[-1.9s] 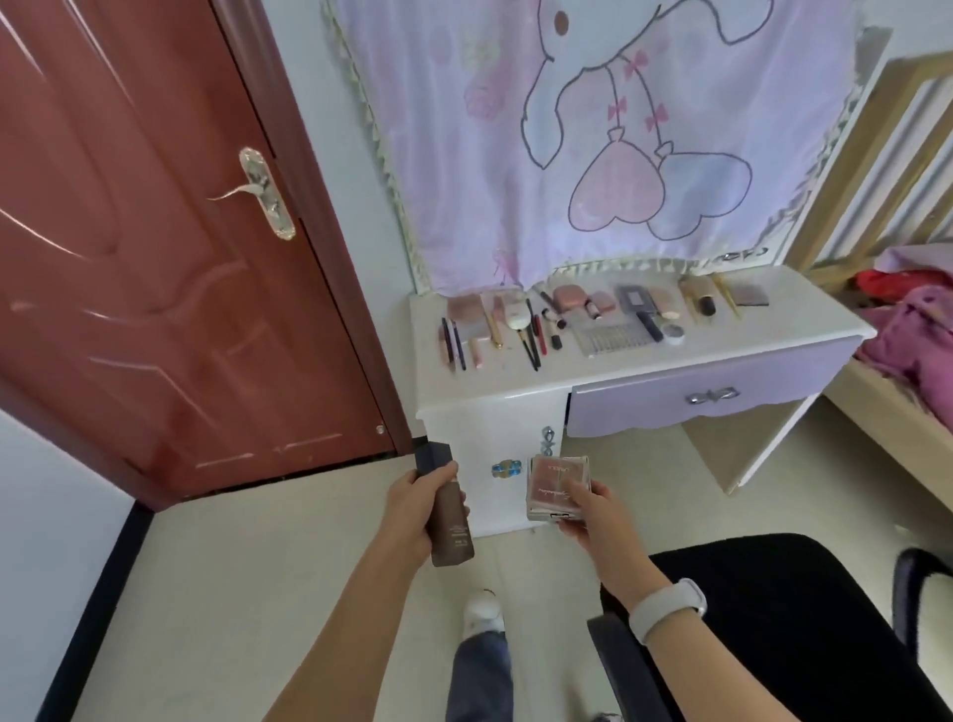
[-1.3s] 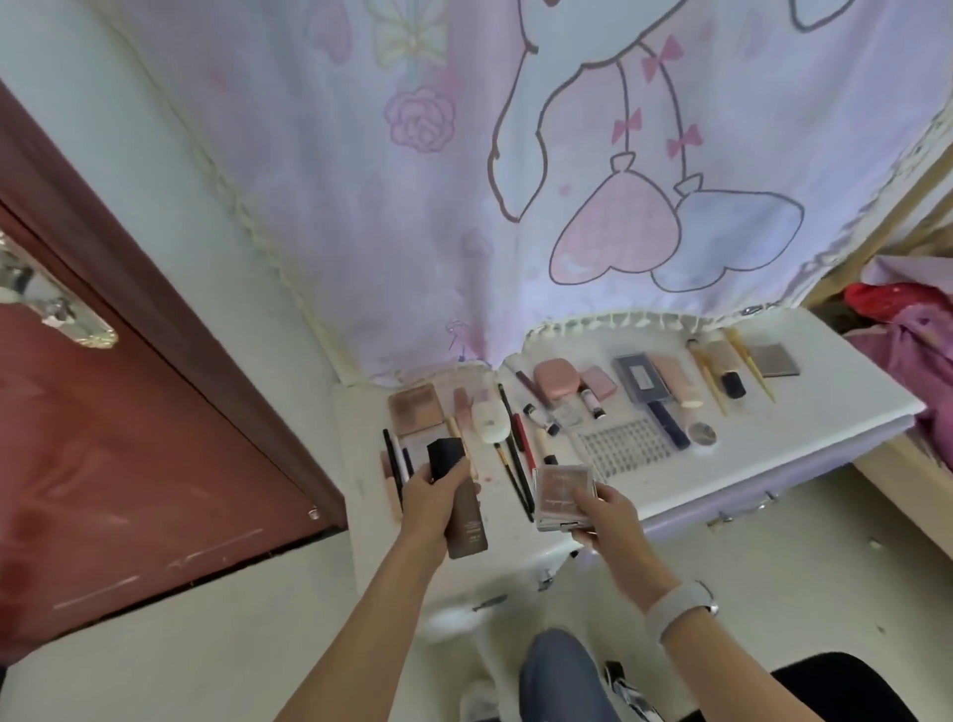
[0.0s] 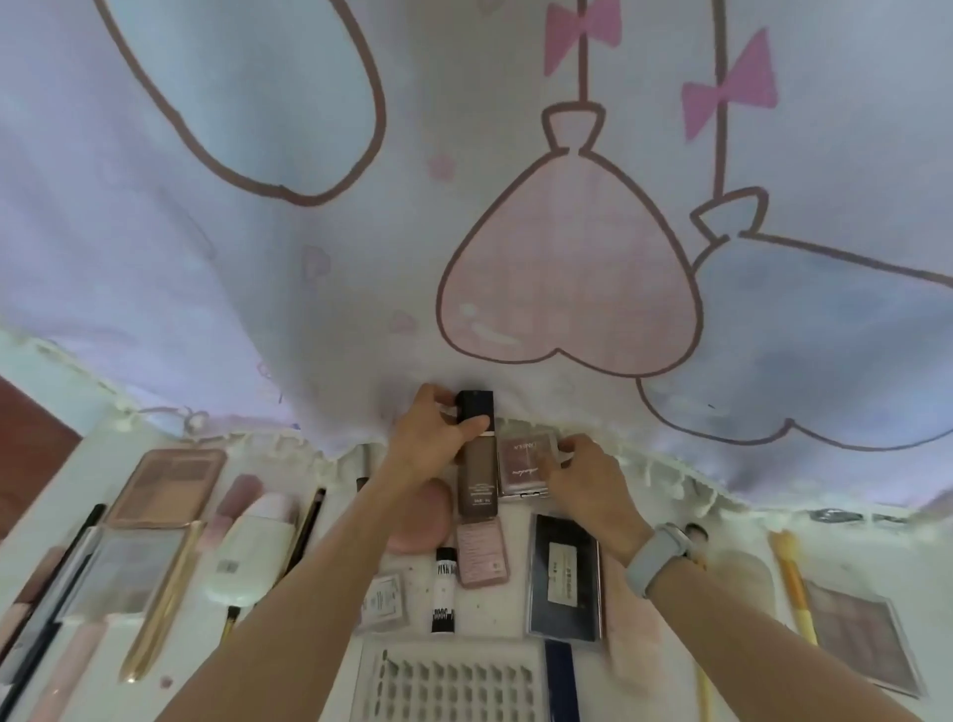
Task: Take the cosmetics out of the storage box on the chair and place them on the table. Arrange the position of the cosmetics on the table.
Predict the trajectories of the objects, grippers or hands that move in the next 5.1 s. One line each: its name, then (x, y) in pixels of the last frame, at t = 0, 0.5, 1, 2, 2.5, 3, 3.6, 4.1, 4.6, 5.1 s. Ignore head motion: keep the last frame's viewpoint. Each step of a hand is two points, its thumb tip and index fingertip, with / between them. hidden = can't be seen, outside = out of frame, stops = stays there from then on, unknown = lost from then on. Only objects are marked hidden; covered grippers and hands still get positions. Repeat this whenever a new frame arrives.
clear square blush compact: (526, 463) (526, 449) (505, 449) (531, 445) stops
pink-brown four-pan palette: (167, 487) (167, 487) (167, 487) (167, 487) (153, 491) (112, 494) outside outside (9, 501) (85, 475)
left hand: (486, 418)/(457, 399) (481, 423)/(468, 430) (427, 429)/(421, 412) outside outside outside outside outside/(14, 600) (4, 431)/(74, 441) (116, 429)/(118, 432)
right hand: (536, 443)/(550, 446) (554, 450)/(560, 453) (519, 465)/(510, 445) (169, 513)/(140, 477) (152, 507)/(177, 472) (144, 449)/(126, 445) (10, 667)/(11, 687) outside (149, 409)/(145, 435) (181, 402)/(179, 440)

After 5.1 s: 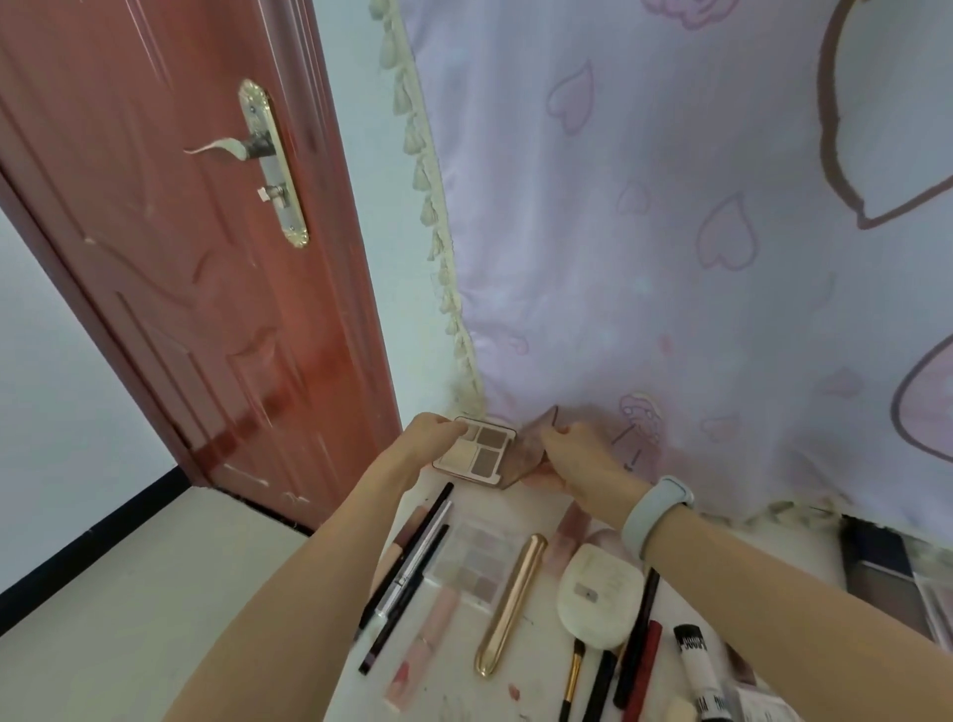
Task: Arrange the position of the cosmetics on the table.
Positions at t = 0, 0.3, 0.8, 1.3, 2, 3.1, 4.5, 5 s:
white eyeshadow palette with clear lid: (474, 558) (474, 558) (468, 552) (440, 524) (414, 571) (459, 542) (432, 514) (437, 528)
left hand: (467, 423)/(456, 427) (459, 424)/(438, 417) (379, 530)/(386, 512) (400, 531)/(418, 490) (411, 529)/(418, 497) (428, 481)/(467, 490) (448, 610)/(454, 548) (448, 615)/(455, 557)
right hand: (538, 414)/(523, 448) (549, 434)/(543, 451) (457, 570)/(449, 522) (435, 566)/(429, 463) (431, 574)/(404, 550) (515, 511)/(506, 499) (491, 493)/(493, 491) (507, 493)/(507, 502)

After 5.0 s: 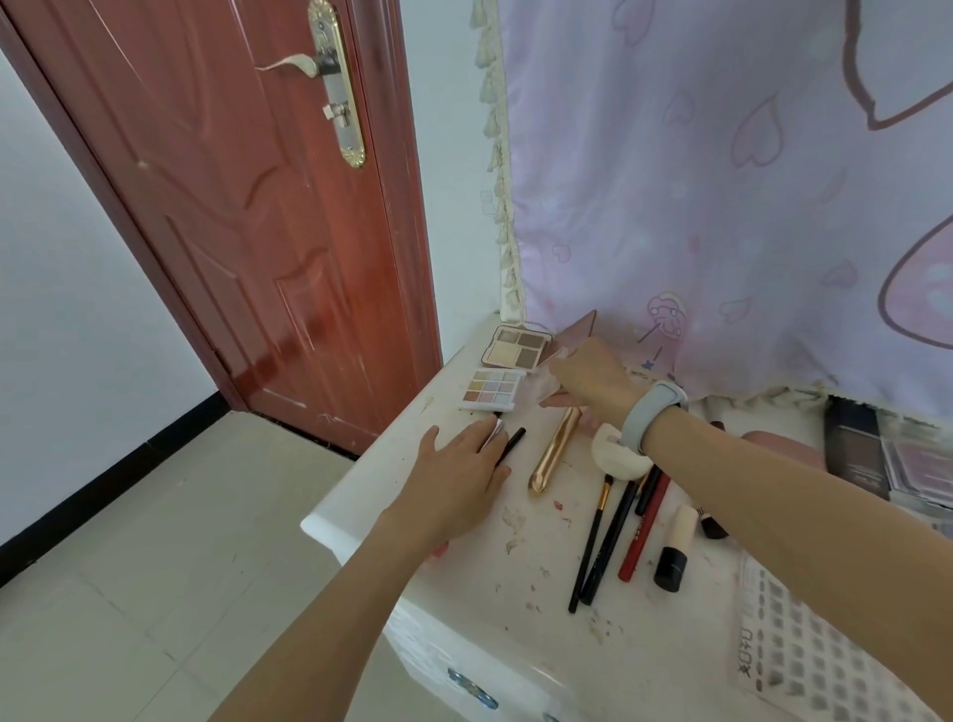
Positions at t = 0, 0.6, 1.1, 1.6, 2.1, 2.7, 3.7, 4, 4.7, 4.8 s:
gold mascara tube: (552, 453) (552, 453) (552, 453) (541, 466) (577, 454) (587, 521) (562, 531) (562, 590) (667, 648) (648, 634)
left hand: (504, 459)/(506, 423) (512, 461)/(512, 427) (520, 458)/(523, 424) (471, 467)/(478, 438) (554, 456)/(544, 450) (513, 465)/(534, 498) (521, 504)/(515, 467) (494, 521)/(504, 568) (606, 567)/(581, 536) (602, 567)/(568, 529)
right hand: (550, 374)/(552, 377) (551, 364)/(552, 366) (597, 374)/(585, 381) (546, 459)/(536, 452) (597, 385)/(583, 422) (589, 462)/(586, 499) (584, 454)/(562, 467) (565, 514)/(562, 522) (590, 480)/(579, 508) (590, 486)/(587, 508)

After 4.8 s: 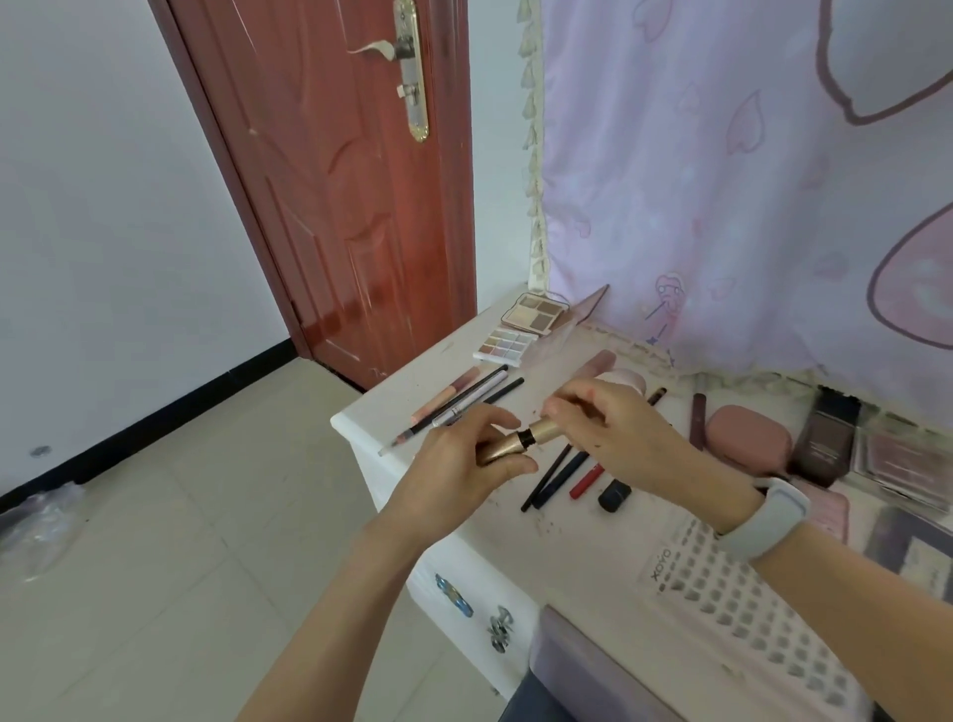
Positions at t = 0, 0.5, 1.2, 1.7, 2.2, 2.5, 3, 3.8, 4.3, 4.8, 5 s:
gold mascara tube: (512, 442) (423, 419) (494, 440) (486, 445) stops
mascara wand with gold handle: hidden (640, 326) (545, 427) (507, 450) (502, 456) stops
slim pink lipstick: hidden (455, 432) (455, 432) (455, 432) (451, 435) (437, 413) (451, 415) (446, 438) (385, 367) (420, 318) (432, 323)
pink lipstick cap: hidden hidden hidden hidden hidden hidden hidden hidden (499, 337) (467, 317) (459, 329)
left hand: (541, 463)/(520, 430) (441, 409)/(442, 427) (495, 464)/(480, 456) (466, 470)/(473, 462) (427, 463)/(428, 458) (415, 435)/(415, 424) (449, 414)/(452, 429) (469, 442)/(461, 469) (399, 379)/(408, 385) (434, 337)/(436, 324) (448, 346)/(450, 334)
right hand: (542, 400)/(539, 419) (668, 329)/(651, 317) (559, 435)/(550, 435) (482, 468)/(481, 451) (505, 452)/(487, 437) (498, 412)/(489, 396) (470, 384)/(473, 396) (475, 422)/(474, 433) (513, 335)/(515, 338) (462, 320)/(469, 331) (458, 325)/(466, 336)

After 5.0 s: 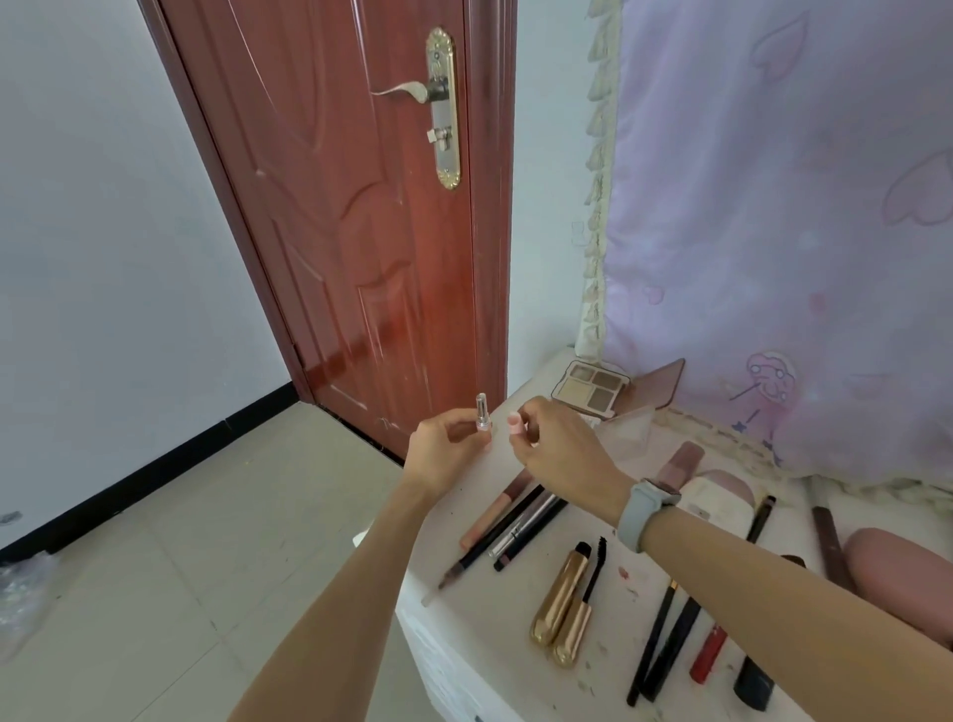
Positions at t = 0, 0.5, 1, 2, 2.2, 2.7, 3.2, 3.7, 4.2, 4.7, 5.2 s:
peach lip gloss tube: (493, 512) (493, 512) (503, 494) (520, 481) (542, 488) (524, 510) (502, 523) (395, 467) (420, 437) (470, 436) (480, 443)
lip gloss applicator with mauve cap: hidden hidden hidden hidden hidden hidden hidden (630, 392) (522, 442) (503, 447) (502, 458)
left hand: (494, 435)/(498, 421) (503, 442)/(511, 426) (509, 492)/(496, 496) (485, 465)/(462, 418) (505, 473)/(495, 442) (441, 473)/(461, 529) (451, 464)/(443, 537) (385, 467)/(416, 491) (433, 450)/(436, 452) (480, 453)/(487, 444) (465, 453)/(460, 431)
right hand: (509, 414)/(518, 425) (503, 444)/(514, 422) (566, 429)/(557, 420) (575, 475)/(538, 483) (590, 461)/(577, 473) (596, 456)/(583, 469) (560, 503)/(576, 506) (626, 417)/(621, 412) (512, 454)/(511, 455) (497, 455)/(505, 435) (518, 455)/(523, 457)

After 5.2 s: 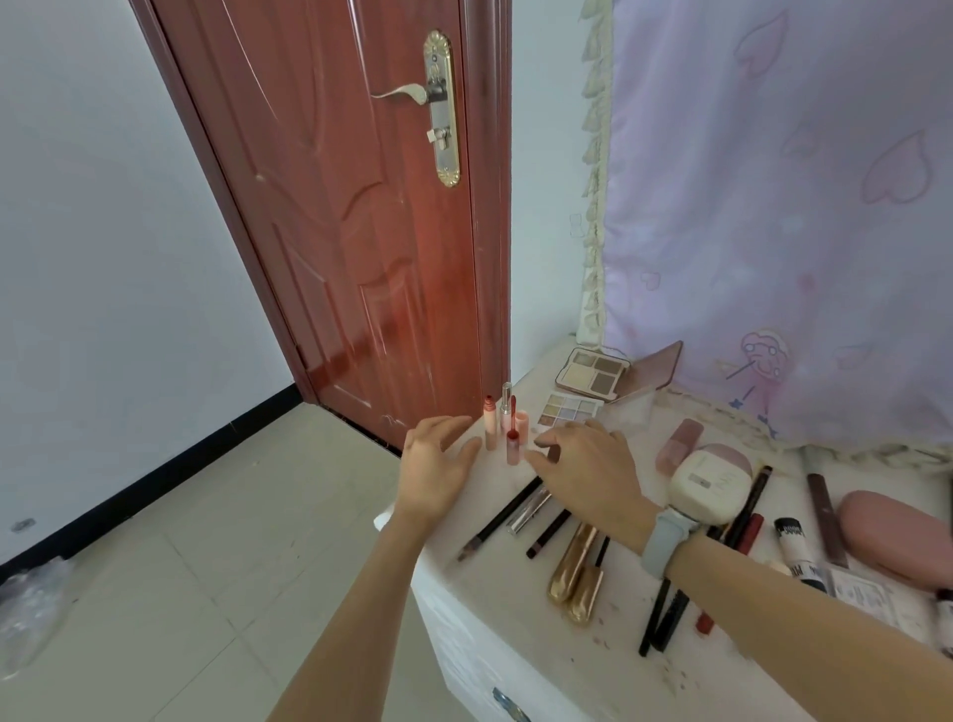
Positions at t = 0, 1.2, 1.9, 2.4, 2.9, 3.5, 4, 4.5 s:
long black eyebrow pencil: (502, 515) (577, 477) (558, 543) (539, 516) (553, 507) stops
slim black eyeliner pen: (549, 533) (549, 533) (549, 533) (549, 533) (549, 533) (594, 535) (605, 521) (663, 540)
left hand: (477, 437)/(470, 417) (496, 508)/(512, 499) (441, 521)/(453, 509) (398, 541)/(428, 498) (482, 520)/(477, 489) (538, 502)/(536, 488) (535, 529)/(534, 502) (581, 515)/(594, 500)
right hand: (528, 437)/(531, 439) (598, 435)/(572, 446) (566, 521)/(565, 522) (557, 558)/(531, 555) (581, 483)/(563, 473) (630, 486)/(593, 471) (648, 475)/(633, 474) (622, 487)/(616, 488)

